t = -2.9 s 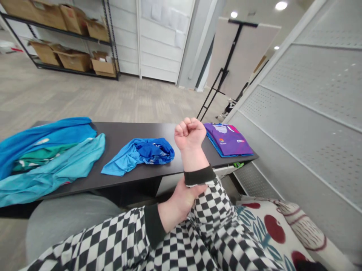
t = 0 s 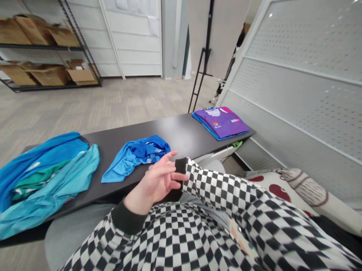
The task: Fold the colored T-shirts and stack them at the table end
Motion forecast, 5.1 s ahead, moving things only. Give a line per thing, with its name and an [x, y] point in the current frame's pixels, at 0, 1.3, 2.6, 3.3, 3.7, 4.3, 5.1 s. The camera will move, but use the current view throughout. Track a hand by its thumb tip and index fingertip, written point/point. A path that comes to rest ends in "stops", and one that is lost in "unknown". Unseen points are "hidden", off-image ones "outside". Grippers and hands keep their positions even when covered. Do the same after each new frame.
royal blue gradient T-shirt: [137, 154] [137, 154] [150, 154] [151, 157] [146, 151] [150, 165] [146, 163]
right hand: [152, 161]/[149, 158] [152, 159]/[155, 164] [182, 140]/[183, 143] [171, 147]/[173, 147] [180, 144]/[183, 144] [160, 159]/[157, 160] [153, 158]/[152, 156]

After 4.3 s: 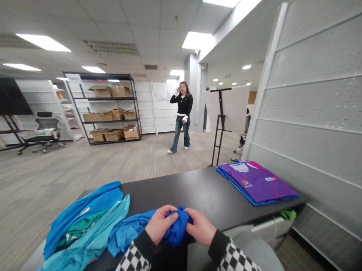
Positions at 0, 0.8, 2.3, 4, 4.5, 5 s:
royal blue gradient T-shirt: [174, 230] [172, 226] [166, 220] [164, 234] [165, 217] [166, 217]
left hand: [179, 215]/[177, 215] [164, 196]/[166, 193] [183, 223]/[181, 232] [158, 206]/[161, 212] [122, 199]/[128, 197] [119, 198]/[114, 212]
right hand: [185, 223]/[182, 224] [178, 221]/[177, 218] [176, 219]/[178, 221] [176, 222]/[177, 224] [206, 191]/[207, 185] [208, 182]/[212, 190]

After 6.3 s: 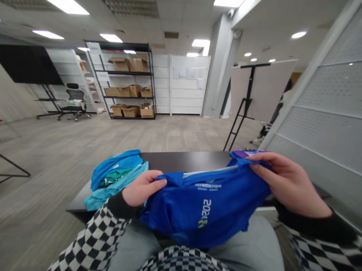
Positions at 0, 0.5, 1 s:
royal blue gradient T-shirt: [203, 209] [198, 202] [191, 197]
left hand: [166, 180]/[165, 186] [159, 167]/[160, 170] [162, 162]/[160, 166]
right hand: [249, 164]/[247, 159] [234, 167]/[234, 169] [215, 159]/[215, 162]

